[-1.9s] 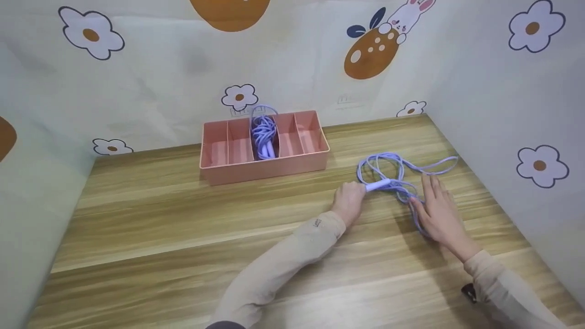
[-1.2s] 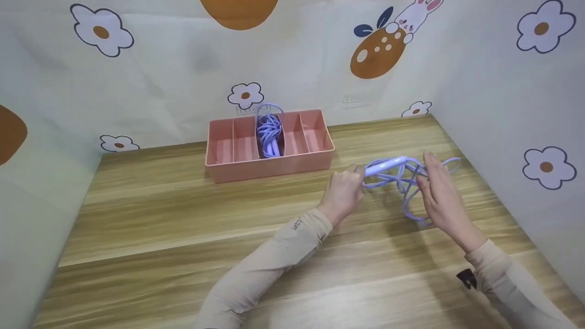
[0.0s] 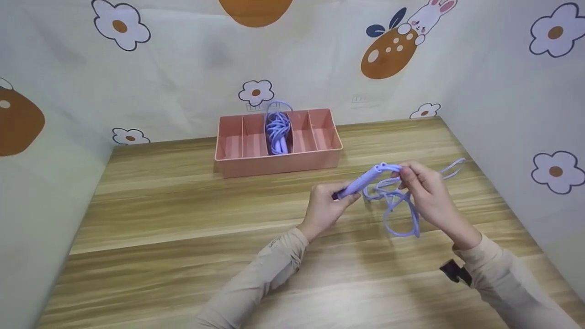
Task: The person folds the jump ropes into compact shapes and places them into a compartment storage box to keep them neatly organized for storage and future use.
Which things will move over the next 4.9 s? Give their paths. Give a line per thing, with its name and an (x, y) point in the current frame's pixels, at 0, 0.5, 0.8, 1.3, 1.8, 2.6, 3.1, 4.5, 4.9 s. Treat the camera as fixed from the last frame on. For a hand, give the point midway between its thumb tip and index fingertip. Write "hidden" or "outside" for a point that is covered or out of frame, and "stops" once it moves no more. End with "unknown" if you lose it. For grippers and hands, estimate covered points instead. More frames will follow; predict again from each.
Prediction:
lavender jump rope: (369, 176) (360, 181) (357, 184) (344, 174) (332, 165) (357, 201) (370, 247) (331, 177) (326, 176)
left hand: (356, 194) (351, 192) (348, 201) (337, 192) (328, 181) (344, 212) (346, 249) (328, 196) (325, 193)
right hand: (394, 176) (383, 182) (376, 182) (368, 188) (351, 205) (348, 222) (354, 224) (335, 211) (333, 210)

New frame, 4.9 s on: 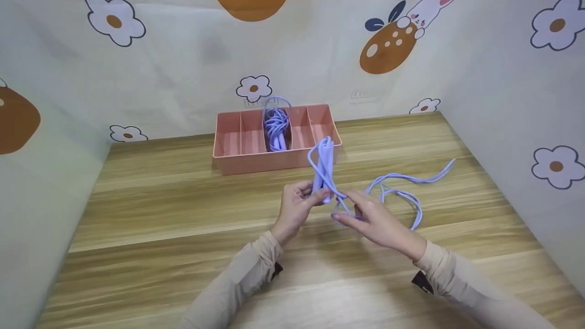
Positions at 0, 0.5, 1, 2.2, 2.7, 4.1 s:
lavender jump rope: (324, 172) (307, 167) (307, 171) (353, 217) (341, 192) (334, 174)
left hand: (323, 189) (313, 185) (310, 193) (332, 226) (324, 206) (329, 199)
right hand: (331, 206) (344, 229) (349, 228) (343, 171) (343, 165) (345, 224)

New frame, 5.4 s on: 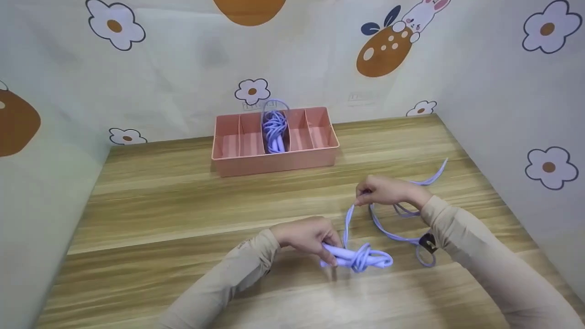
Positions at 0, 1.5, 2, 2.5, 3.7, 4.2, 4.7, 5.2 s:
lavender jump rope: (357, 259) (331, 183) (328, 174) (328, 171) (329, 175) (331, 186) (332, 196) (342, 244)
left hand: (335, 266) (320, 204) (321, 194) (321, 192) (319, 198) (318, 209) (315, 220) (320, 259)
right hand: (355, 207) (337, 188) (340, 198) (343, 209) (352, 223) (361, 217) (366, 215) (364, 209)

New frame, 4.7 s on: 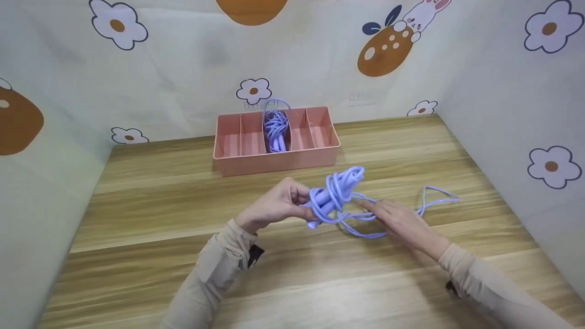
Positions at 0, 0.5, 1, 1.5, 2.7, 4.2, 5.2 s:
lavender jump rope: (334, 195) (343, 243) (335, 261) (332, 213) (333, 183) (323, 169) (345, 247)
left hand: (316, 218) (321, 257) (312, 268) (312, 232) (304, 202) (317, 192) (322, 260)
right hand: (367, 214) (365, 209) (369, 204) (356, 193) (347, 197) (355, 224) (363, 238)

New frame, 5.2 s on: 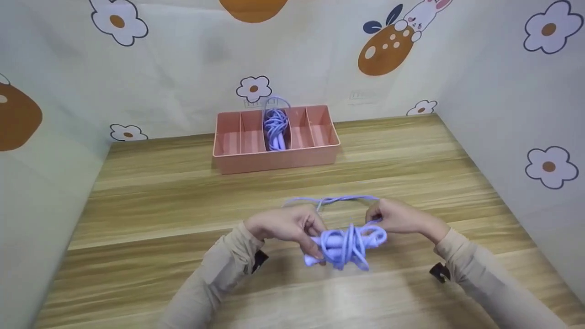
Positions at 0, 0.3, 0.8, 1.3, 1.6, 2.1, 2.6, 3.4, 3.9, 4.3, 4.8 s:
lavender jump rope: (345, 245) (345, 265) (332, 210) (328, 172) (328, 169) (325, 171) (330, 188) (336, 211) (346, 250) (348, 245) (347, 235)
left hand: (321, 258) (319, 271) (314, 229) (318, 192) (321, 190) (318, 194) (321, 213) (318, 231) (321, 257) (323, 254) (321, 244)
right hand: (362, 236) (365, 220) (354, 195) (344, 206) (339, 215) (358, 220) (366, 231) (378, 219) (372, 207) (363, 193) (353, 187)

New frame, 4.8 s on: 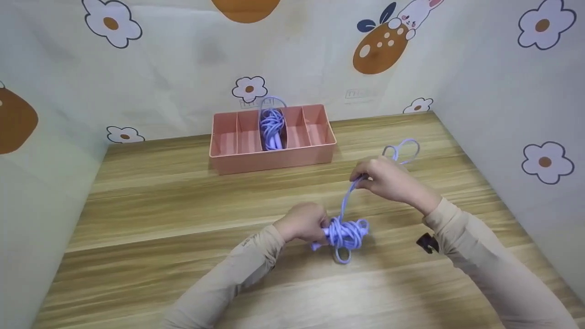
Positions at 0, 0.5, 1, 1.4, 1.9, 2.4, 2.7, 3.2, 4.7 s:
lavender jump rope: (343, 233) (335, 209) (328, 185) (321, 166) (315, 161) (314, 162) (316, 164) (329, 190) (336, 203)
left hand: (317, 243) (311, 220) (314, 204) (314, 188) (311, 182) (310, 185) (313, 188) (317, 217) (320, 223)
right hand: (349, 186) (341, 179) (333, 175) (330, 180) (336, 193) (352, 206) (364, 211) (378, 232) (338, 189)

